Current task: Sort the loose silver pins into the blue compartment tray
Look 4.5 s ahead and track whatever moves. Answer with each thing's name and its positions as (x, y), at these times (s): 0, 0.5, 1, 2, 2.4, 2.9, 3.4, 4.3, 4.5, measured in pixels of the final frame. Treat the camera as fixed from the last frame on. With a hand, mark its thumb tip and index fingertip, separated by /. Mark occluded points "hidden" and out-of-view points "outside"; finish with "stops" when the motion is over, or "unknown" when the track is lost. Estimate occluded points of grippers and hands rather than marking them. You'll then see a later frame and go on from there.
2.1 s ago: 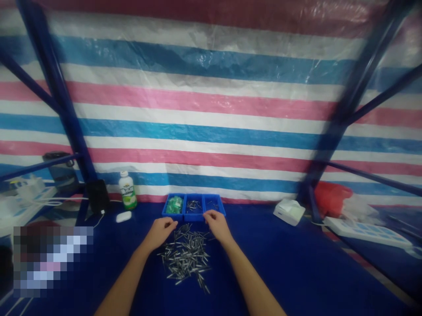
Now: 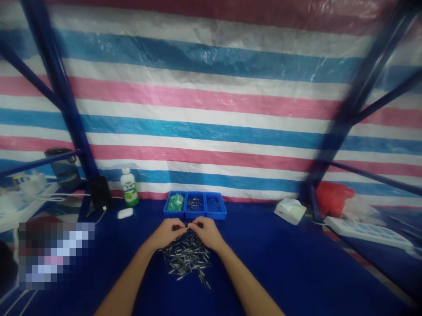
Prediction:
silver pin: (187, 228) (198, 218) hidden hidden hidden hidden hidden hidden hidden
left hand: (186, 229)/(185, 234) (181, 219)/(180, 225) (178, 219)/(178, 224) (181, 233)/(180, 237) (184, 229)/(185, 233) (178, 215)/(179, 227) (181, 236)/(179, 236) (178, 226)/(179, 229) (179, 225)/(180, 228)
right hand: (190, 224)/(191, 229) (201, 216)/(199, 218) (200, 214)/(197, 215) (191, 233)/(190, 235) (193, 224)/(192, 228) (199, 212)/(200, 225) (196, 222)/(194, 223) (190, 242)/(190, 240) (189, 241)/(191, 239)

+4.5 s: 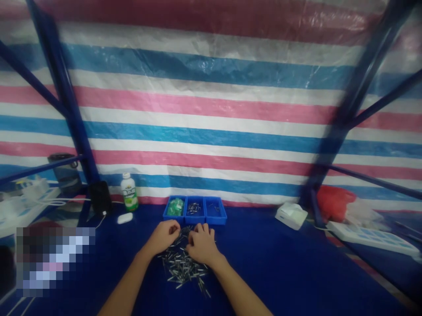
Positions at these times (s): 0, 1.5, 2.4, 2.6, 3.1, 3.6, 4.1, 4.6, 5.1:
silver pin: hidden hidden hidden hidden (184, 231) (184, 227) (200, 224) hidden hidden
left hand: (179, 229)/(180, 232) (175, 224)/(177, 226) (172, 236)/(177, 236) (173, 236)/(178, 237) (183, 231)/(184, 232) (182, 225)/(181, 234) (179, 219)/(175, 231) (175, 222)/(174, 229) (172, 237)/(175, 236)
right hand: (189, 246)/(191, 244) (203, 213)/(204, 221) (192, 242)/(184, 246) (190, 245)/(187, 246) (190, 233)/(186, 236) (187, 225)/(187, 228) (200, 216)/(206, 227) (193, 227)/(190, 227) (189, 241)/(186, 239)

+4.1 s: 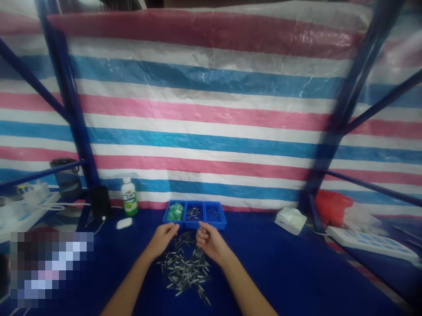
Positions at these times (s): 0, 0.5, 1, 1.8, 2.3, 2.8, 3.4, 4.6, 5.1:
silver pin: hidden hidden hidden (179, 234) (184, 230) (202, 222) hidden hidden hidden
left hand: (179, 224)/(175, 236) (175, 227)/(174, 234) (172, 242)/(175, 242) (180, 239)/(177, 235) (184, 233)/(179, 231) (177, 225)/(175, 228) (180, 247)/(178, 245) (180, 234)/(180, 238) (177, 222)/(174, 235)
right hand: (200, 221)/(206, 232) (193, 233)/(191, 232) (189, 247)/(186, 244) (186, 242)/(179, 235) (191, 234)/(183, 228) (205, 217)/(205, 227) (193, 237)/(191, 239) (187, 235)/(185, 235) (192, 223)/(193, 235)

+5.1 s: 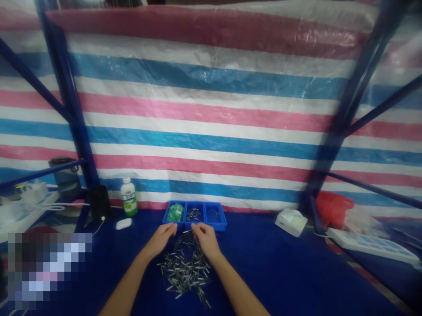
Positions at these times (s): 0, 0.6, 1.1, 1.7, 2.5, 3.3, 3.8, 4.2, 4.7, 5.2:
left hand: (177, 223)/(174, 235) (178, 242)/(176, 241) (178, 241)/(176, 243) (174, 242)/(175, 243) (173, 241)/(175, 243) (174, 238)/(176, 241) (174, 234)/(176, 235) stops
right hand: (192, 224)/(193, 236) (189, 242)/(189, 241) (195, 231)/(191, 222) (210, 215)/(210, 226) (190, 245)/(188, 244) (184, 245)/(184, 245) (193, 232)/(185, 232) (194, 227)/(193, 226) (209, 217)/(210, 226) (201, 225)/(199, 227)

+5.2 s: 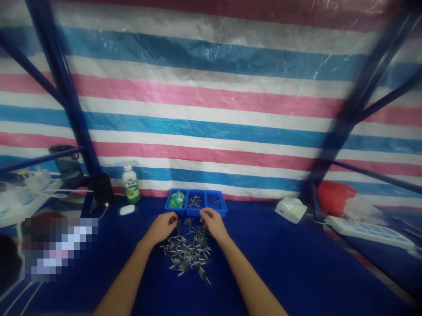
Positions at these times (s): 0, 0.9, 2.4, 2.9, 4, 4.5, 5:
left hand: (176, 222)/(178, 222) (176, 222)/(178, 223) (170, 206)/(174, 222) (172, 207)/(175, 221) (189, 224)/(190, 220) (189, 221)/(191, 224) (184, 214)/(187, 221)
right hand: (201, 212)/(200, 214) (189, 237)/(188, 241) (203, 209)/(204, 217) (186, 226)/(184, 227) (192, 215)/(190, 218) (188, 217)/(191, 220) (191, 215)/(190, 215)

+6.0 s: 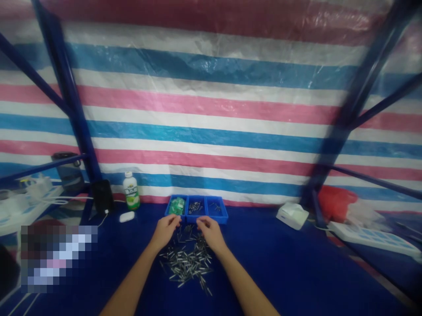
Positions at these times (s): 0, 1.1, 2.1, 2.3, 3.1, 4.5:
silver pin: hidden hidden (187, 224) (201, 214) hidden hidden
left hand: (180, 216)/(181, 222) (182, 221)/(183, 230) (185, 221)/(184, 230) (177, 216)/(182, 224) (180, 217)/(179, 226) (185, 222)/(183, 234)
right hand: (198, 221)/(196, 222) (192, 237)/(190, 238) (192, 225)/(190, 224) (207, 213)/(205, 212) (193, 224)/(192, 224) (192, 224)/(190, 223)

